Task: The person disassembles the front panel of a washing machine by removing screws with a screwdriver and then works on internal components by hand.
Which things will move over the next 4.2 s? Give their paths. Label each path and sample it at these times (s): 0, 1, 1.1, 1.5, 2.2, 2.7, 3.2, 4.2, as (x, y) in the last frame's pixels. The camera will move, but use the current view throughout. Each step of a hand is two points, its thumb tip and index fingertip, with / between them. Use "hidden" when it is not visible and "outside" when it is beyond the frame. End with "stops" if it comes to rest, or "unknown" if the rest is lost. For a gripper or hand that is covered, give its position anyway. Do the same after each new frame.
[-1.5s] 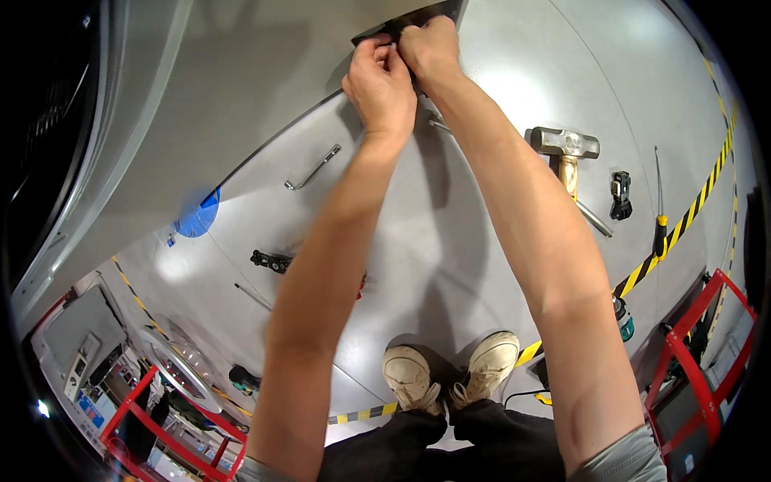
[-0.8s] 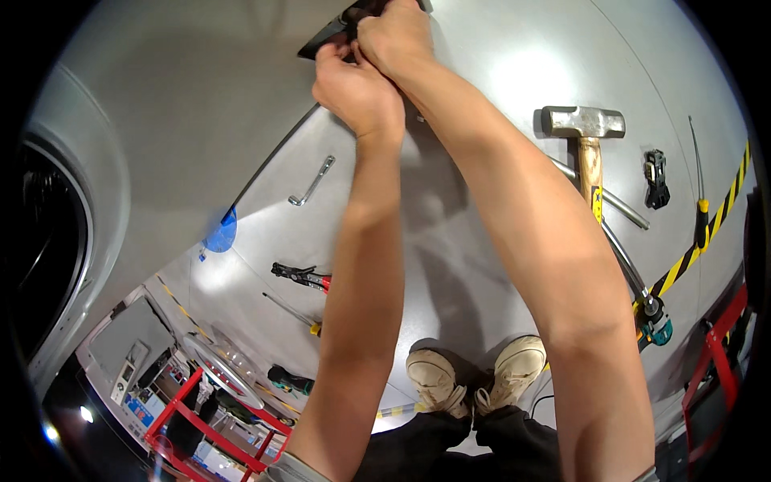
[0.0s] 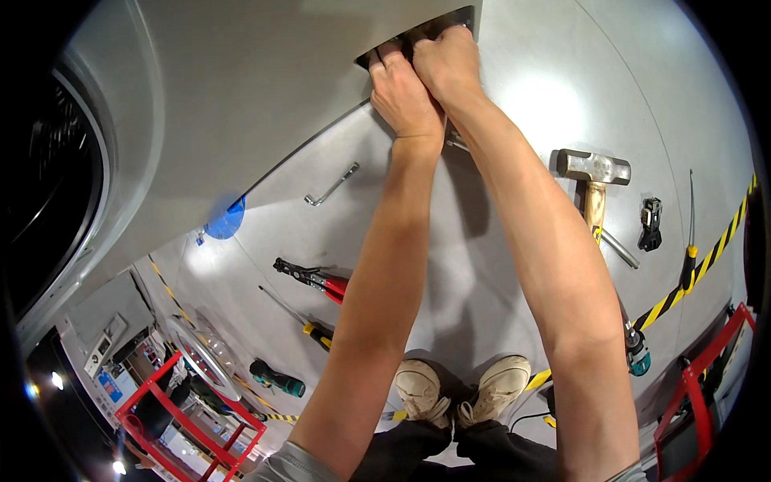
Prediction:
left hand: (402, 48)/(407, 43) (408, 145)/(406, 140) (408, 145)/(406, 140) (409, 147)/(407, 140) (467, 252)/(458, 252) (422, 188)/(414, 184) (418, 198)/(415, 162) (411, 174)/(413, 163)
right hand: (420, 43)/(416, 41) (425, 35)/(427, 36) (424, 36)/(430, 38) (417, 48)/(423, 50) (515, 274)/(521, 245) (521, 277)/(523, 266) (467, 122)/(462, 117) (411, 48)/(415, 58)

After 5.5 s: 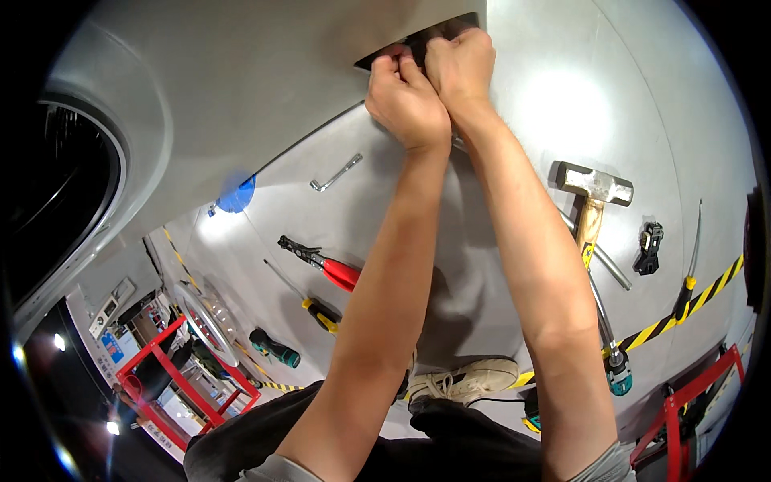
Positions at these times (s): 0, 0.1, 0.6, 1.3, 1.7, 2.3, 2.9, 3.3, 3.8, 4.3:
thin black rubber drain hose: hidden hidden hidden hidden hidden hidden hidden hidden (447, 42) (444, 69)
left hand: (404, 56)/(406, 54) (413, 58)/(407, 55) (417, 60)/(407, 66) (418, 59)/(415, 73) (422, 57)/(417, 70) (448, 89)/(411, 62) (457, 93)/(424, 63) (455, 91)/(422, 60) (376, 194)/(388, 170) (289, 224)/(283, 240)
right hand: (435, 36)/(435, 48) (441, 40)/(435, 50) (439, 40)/(434, 52) (436, 52)/(432, 59) (438, 50)/(433, 58) (435, 45)/(430, 55) (437, 43)/(430, 46) (436, 47)/(430, 53) (447, 47)/(448, 47) (424, 212)/(424, 210)

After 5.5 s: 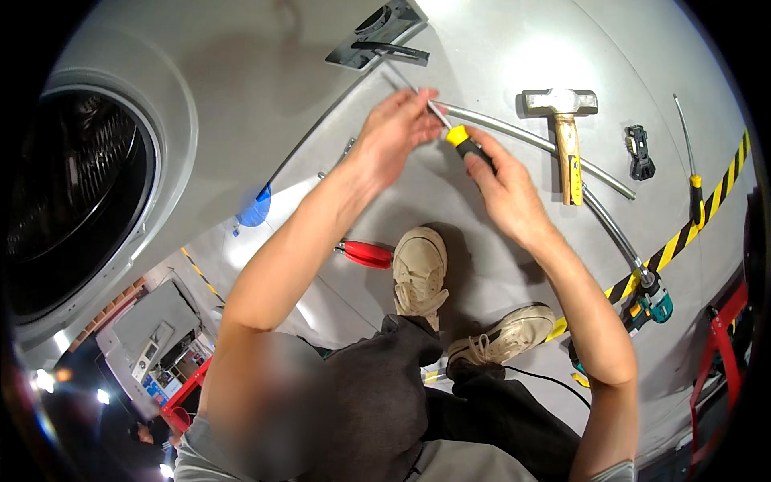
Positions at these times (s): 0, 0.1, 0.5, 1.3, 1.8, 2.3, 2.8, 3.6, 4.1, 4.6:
long screwdriver with yellow and black handle: (448, 127) (450, 110) (430, 100) (423, 94) (427, 93) (442, 83) (425, 85) (422, 87) (424, 89) (501, 98)
thin black rubber drain hose: (395, 49) (395, 49) (395, 49) (395, 49) (395, 49) (390, 60) (375, 69) (376, 68) (376, 68) (405, 54)
left hand: (424, 96)/(438, 105) (419, 70)/(433, 78) (403, 67)/(413, 75) (396, 65)/(408, 72) (388, 60)/(406, 69) (397, 52)/(413, 63) (389, 71)/(399, 86) (390, 72)/(402, 86) (391, 72)/(403, 86) (398, 53)/(381, 59)
right hand: (467, 161)/(467, 136) (470, 143)/(471, 118) (453, 130)/(454, 104) (446, 125)/(448, 101) (454, 127)/(457, 100) (470, 118)/(471, 93) (456, 119)/(457, 96) (455, 119)/(457, 97) (458, 123)/(459, 101) (531, 136)/(532, 113)

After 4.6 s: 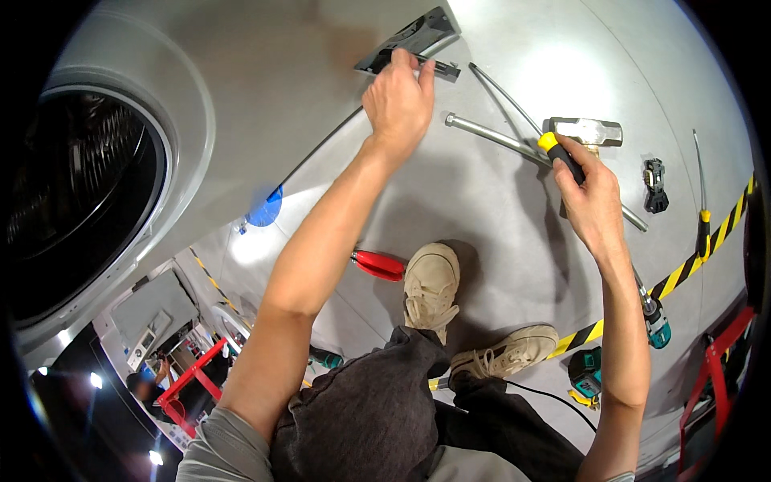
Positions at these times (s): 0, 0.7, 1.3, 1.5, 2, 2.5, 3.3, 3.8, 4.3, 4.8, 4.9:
long screwdriver with yellow and black handle: (535, 127) (531, 124) (548, 124) (553, 137) (540, 248) (481, 214) (503, 228) (505, 234) stops
thin black rubber drain hose: (436, 65) (436, 66) (435, 38) (415, 36) (423, 63) stops
left hand: (428, 63)/(410, 67) (412, 43)/(412, 39) (454, 56)/(445, 54) (453, 53)/(452, 51) (418, 168)/(417, 162) (360, 230)/(361, 235) (430, 217)/(430, 226) (439, 219)/(440, 229) (443, 218)/(442, 226) stops
right hand: (558, 165)/(559, 140) (558, 165)/(558, 138) (572, 165)/(573, 139) (579, 184)/(578, 155) (567, 287)/(565, 257) (514, 242)/(512, 219) (531, 263)/(535, 242) (535, 271)/(537, 249) stops

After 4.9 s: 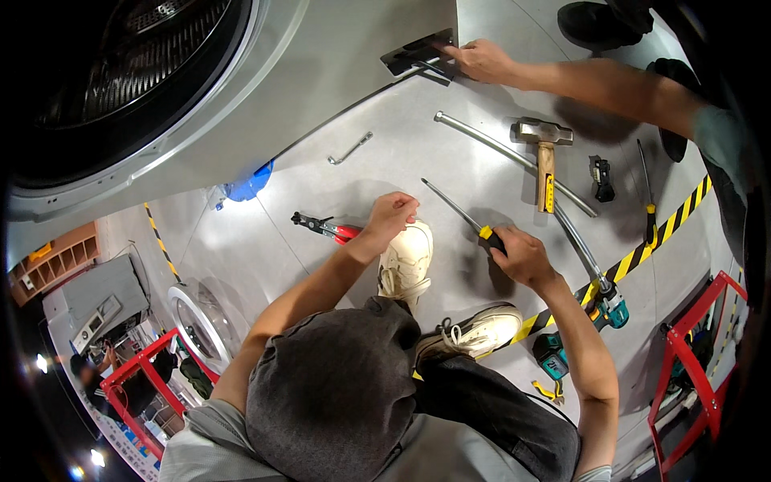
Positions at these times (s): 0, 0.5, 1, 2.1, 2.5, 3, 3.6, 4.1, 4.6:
long screwdriver with yellow and black handle: (469, 219) (453, 203) (452, 204) (465, 217) (462, 231) stops
left hand: (417, 201)/(417, 206) (348, 210)/(349, 210) (259, 250)/(252, 255) (276, 238)/(274, 238) (280, 226)/(278, 226) (285, 230)/(282, 230) (263, 226)/(264, 225) (255, 223)/(251, 223) (261, 224)/(259, 222)
right hand: (496, 249)/(497, 234) (479, 235)/(479, 217) (478, 232)/(478, 217) (488, 254)/(491, 235) (480, 266)/(486, 248) stops

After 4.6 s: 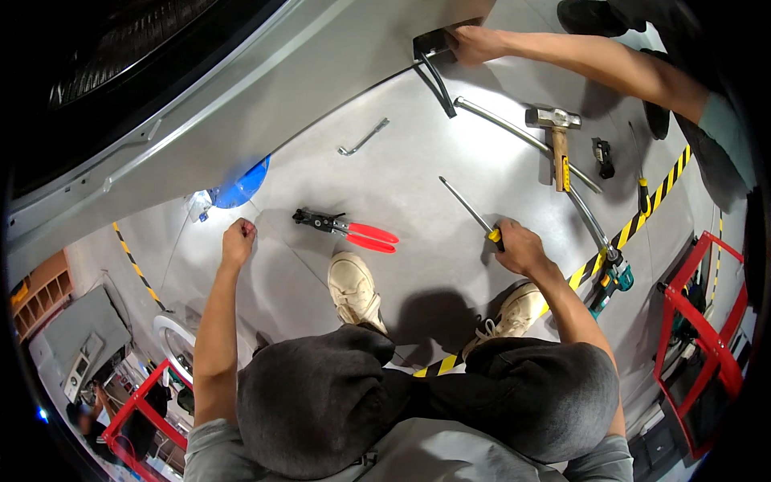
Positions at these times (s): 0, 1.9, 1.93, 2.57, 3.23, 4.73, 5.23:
long screwdriver with yellow and black handle: (479, 219) (494, 205) (493, 203) (496, 196) (495, 183) (438, 241) (501, 224)
clear plastic screw organizer box: (199, 204) (184, 191) (184, 189) (182, 192) (213, 226) (226, 233) hidden
left hand: (253, 231)/(250, 230) (202, 202)/(205, 204) (203, 197)/(207, 199) (195, 161)/(198, 161) (251, 218)/(250, 217) (280, 202)/(279, 194) (438, 134)/(440, 135)
right hand: (501, 252)/(504, 231) (525, 236)/(522, 216) (524, 234)/(520, 215) (523, 231)/(522, 210) (523, 220)/(519, 200) (484, 272)/(479, 250) (511, 280)/(515, 260)

